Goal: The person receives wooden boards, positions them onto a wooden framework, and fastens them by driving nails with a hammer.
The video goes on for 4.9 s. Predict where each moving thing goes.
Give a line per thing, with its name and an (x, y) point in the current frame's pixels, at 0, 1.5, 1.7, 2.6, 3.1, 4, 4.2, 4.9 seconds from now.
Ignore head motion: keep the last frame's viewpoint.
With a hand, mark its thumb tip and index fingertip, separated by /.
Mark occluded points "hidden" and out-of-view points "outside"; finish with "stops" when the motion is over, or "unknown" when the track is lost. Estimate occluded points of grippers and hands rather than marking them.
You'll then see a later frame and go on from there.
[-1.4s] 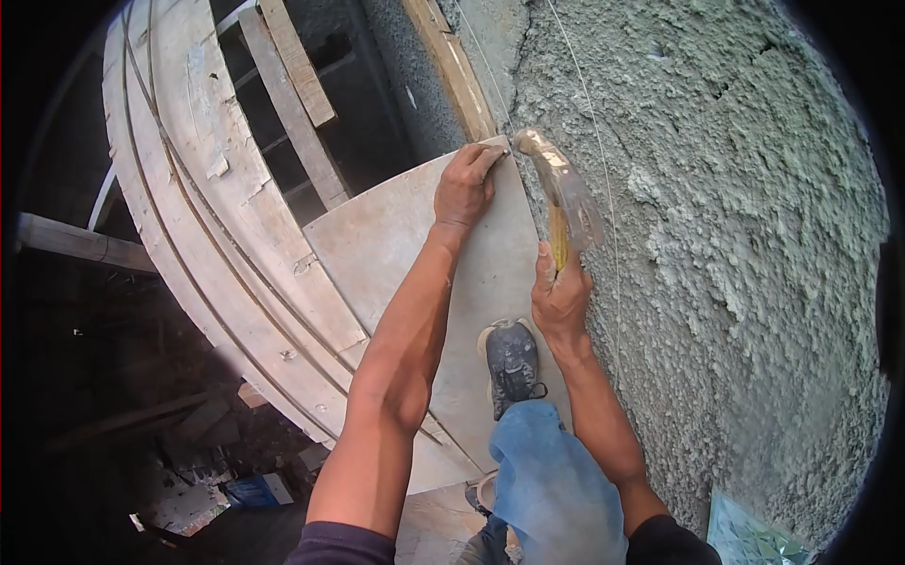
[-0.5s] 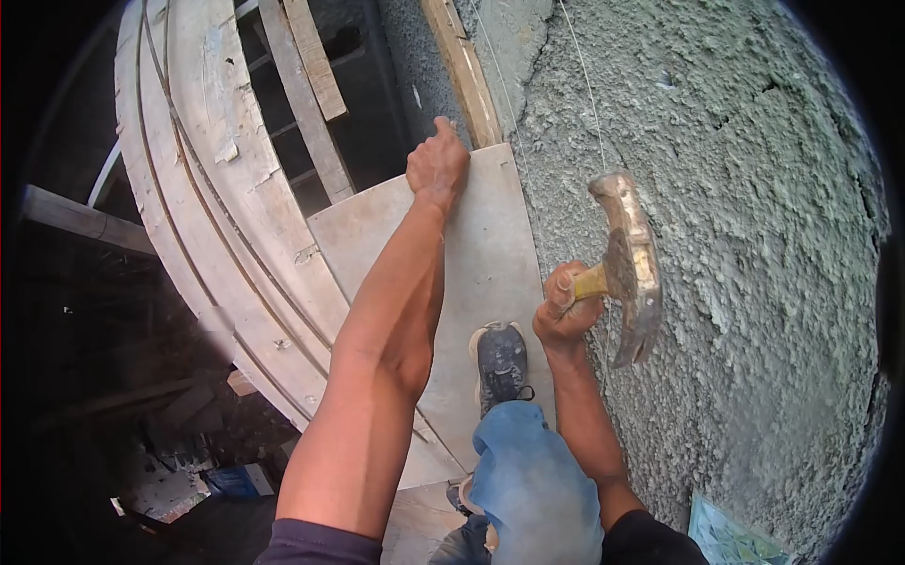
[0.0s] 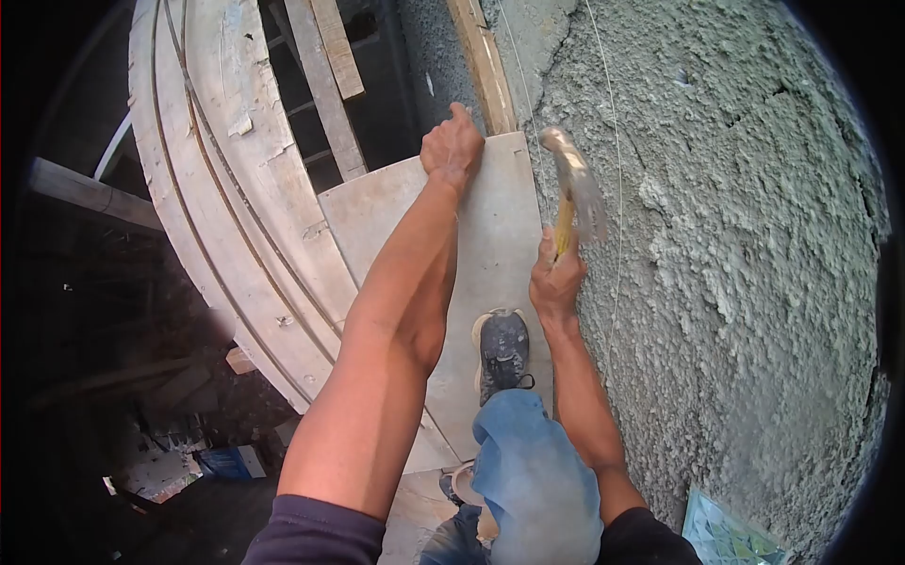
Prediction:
claw hammer with yellow handle: (568, 209) (535, 192) (557, 206) (515, 274) (515, 242) hidden hidden (529, 263)
left hand: (469, 115)/(456, 121) (468, 111)/(458, 118) (467, 106)/(459, 115) (399, 317)/(368, 286) (401, 354)/(373, 328) unknown
right hand: (547, 239)/(551, 247) (532, 231)/(537, 238) (530, 238)/(536, 245) (528, 307)/(540, 307) (516, 247)/(538, 240) unknown

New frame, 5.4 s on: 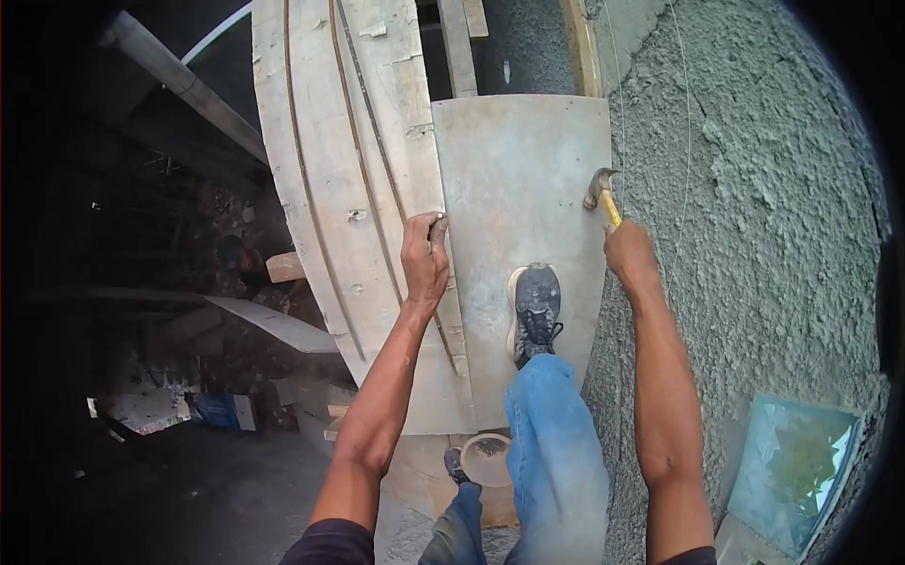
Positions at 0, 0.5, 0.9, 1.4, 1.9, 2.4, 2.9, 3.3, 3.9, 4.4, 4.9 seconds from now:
claw hammer with yellow handle: (608, 203) (614, 212) (553, 140) (549, 98) (644, 94) (634, 127) (515, 133) (516, 140) (594, 99) (675, 181) (511, 150)
small metal nail: (440, 216) (465, 106) (472, 109) (472, 107) (468, 113) stops
left hand: (442, 222)/(438, 218) (467, 112)/(467, 107) (466, 116)/(468, 109) (462, 114)/(465, 99) (418, 97)/(411, 80) (414, 98)/(407, 81) stops
right hand: (611, 229)/(620, 238) (608, 243)/(608, 262) (550, 178)/(553, 198) (539, 129)/(547, 155) (600, 125)/(572, 143) (580, 138)/(553, 143) (526, 154)/(540, 172) (519, 164)/(535, 179) (562, 139)/(559, 163) (590, 163)/(568, 167) (517, 164)/(535, 178)

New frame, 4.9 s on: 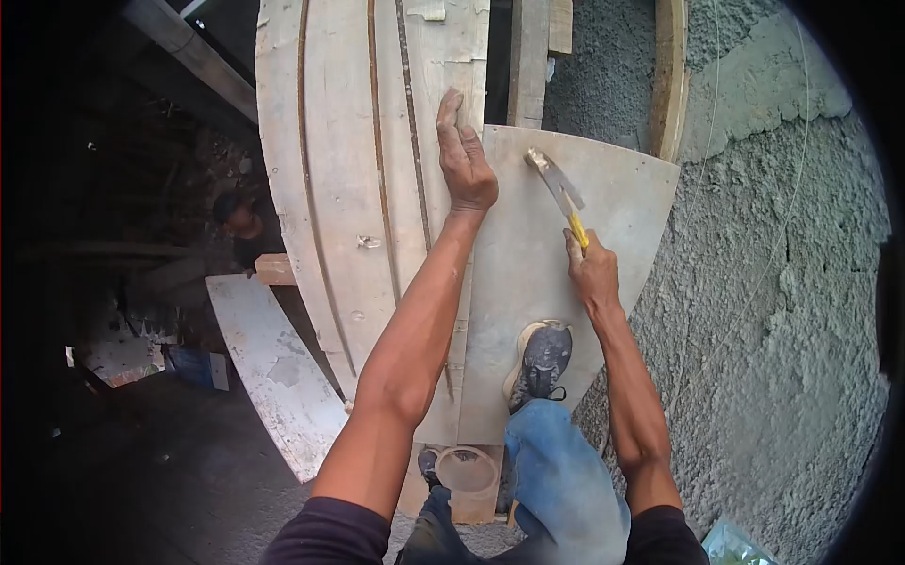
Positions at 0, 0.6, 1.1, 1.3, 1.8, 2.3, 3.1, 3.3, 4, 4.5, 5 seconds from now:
claw hammer with yellow handle: (568, 209) (661, 217) (691, 330) (594, 199) (602, 261) (587, 337) (524, 498) (499, 496) (447, 479) stops
board with peeling white paint and bare back: (277, 371) (277, 371) (277, 371) (277, 371) (277, 371) (279, 391) (319, 472) (318, 490) (322, 550) outside outside
left hand: (465, 125)/(458, 93) (471, 127)/(464, 96) (470, 130)/(462, 98) (469, 127)/(459, 94) (478, 183)/(450, 150) (289, 445)/(264, 454) (308, 499)/(313, 507) (301, 517)/(310, 520) (306, 558)/(319, 559) outside outside
right hand: (572, 233)/(585, 247) (625, 255)/(616, 268) (628, 282)/(616, 271) (592, 238)/(600, 260) (593, 292)/(589, 320) (577, 348)/(588, 350) (528, 499)/(535, 502) (511, 504)/(519, 504) (585, 498)/(588, 497) outside outside

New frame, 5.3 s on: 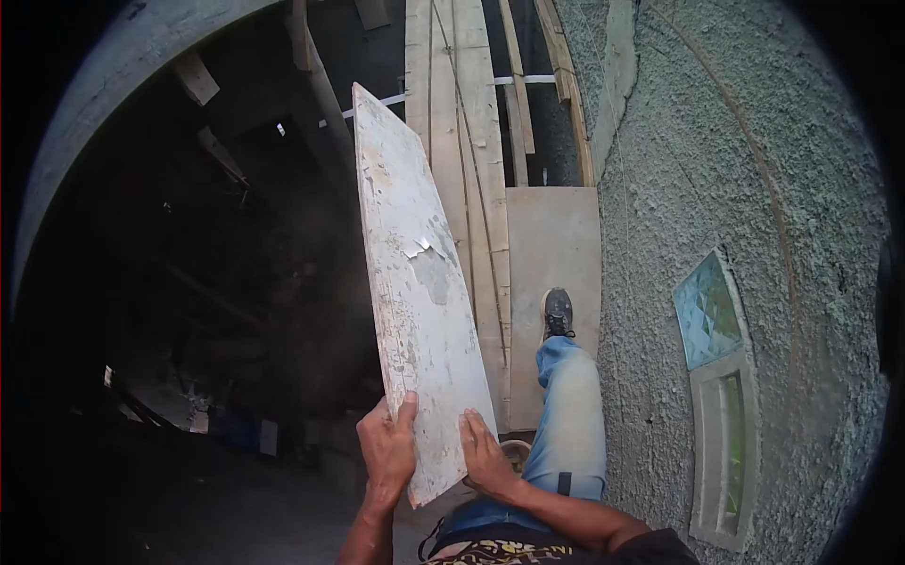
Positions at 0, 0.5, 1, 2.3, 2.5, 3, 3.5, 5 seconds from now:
claw hammer with yellow handle: (504, 458) (504, 458) (504, 458) (504, 458) (504, 458) hidden hidden (525, 479)
board with peeling white paint and bare back: (420, 294) (519, 267) (520, 269) (444, 345) (426, 357) (462, 343) (464, 306) (483, 369)
left hand: (409, 395)/(411, 393) (447, 347)/(448, 360) (446, 356)/(454, 375) (423, 383)/(414, 361) (399, 381)/(391, 359) (419, 396)/(413, 371) (447, 401)/(434, 375) (445, 404)/(450, 395)
right hand: (470, 450)/(465, 419) (496, 429)/(502, 418) (491, 432)/(498, 424) (495, 441)/(498, 402) (584, 427)/(601, 408) (572, 452)/(579, 448) (555, 495)/(558, 493) (521, 471)/(520, 479)

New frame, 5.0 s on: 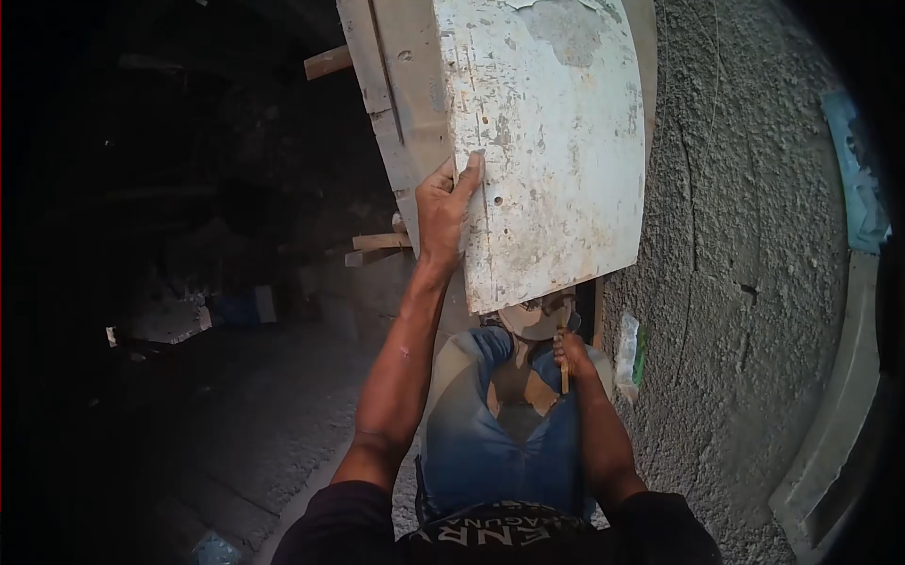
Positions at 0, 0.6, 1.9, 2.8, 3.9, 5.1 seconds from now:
claw hammer with yellow handle: (563, 339) (714, 563) hidden (772, 376) (804, 358) hidden
board with peeling white paint and bare back: (549, 120) (695, 105) (630, 11) (599, 33) (621, 52) hidden
left hand: (478, 160)/(488, 152) (541, 72)/(559, 108) (513, 21)/(529, 48) (462, 137)/(476, 150) (438, 172)/(457, 191) unknown
right hand: (560, 326)/(557, 337) outside/(634, 540) unknown

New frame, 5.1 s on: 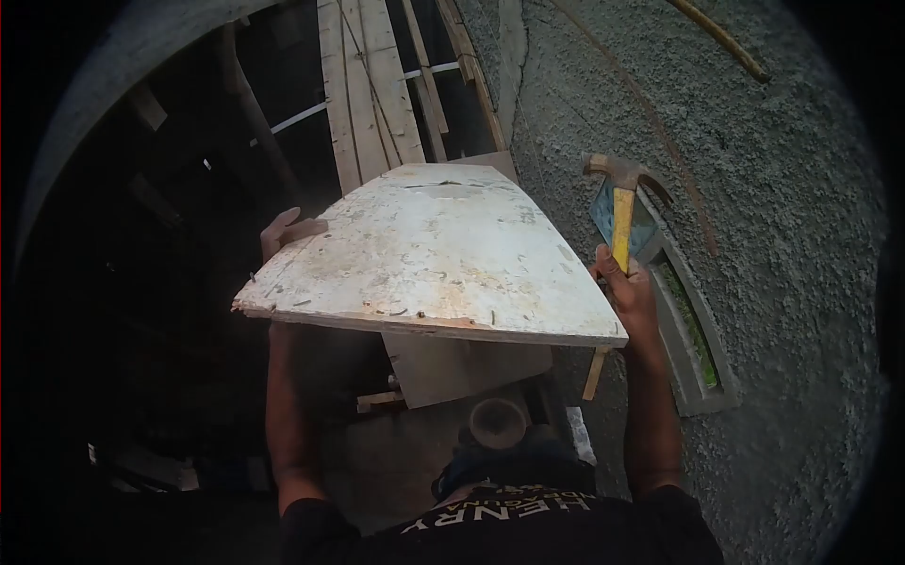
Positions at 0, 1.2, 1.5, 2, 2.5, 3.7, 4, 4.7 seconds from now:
claw hammer with yellow handle: (622, 233) (618, 327) (595, 276) (510, 149) (490, 133) (516, 141) (509, 126) (494, 120)
board with peeling white paint and bare back: (441, 240) (358, 91) (376, 77) (384, 61) (385, 60) (451, 92) (454, 87) (449, 96)
left hand: (321, 256)/(294, 211) (244, 102)/(231, 100) (247, 65)/(234, 62) (238, 33)/(227, 29) (226, 28)/(220, 28) (439, 152)/(422, 142) (462, 179)/(455, 156) (442, 162)/(440, 143)
right hand: (601, 249)/(595, 276) (605, 323)/(605, 332) (581, 267)/(588, 277) (500, 138)/(510, 136) (478, 124)/(483, 128) (509, 125)/(514, 140) (503, 108)/(512, 117) (487, 102)/(495, 113)

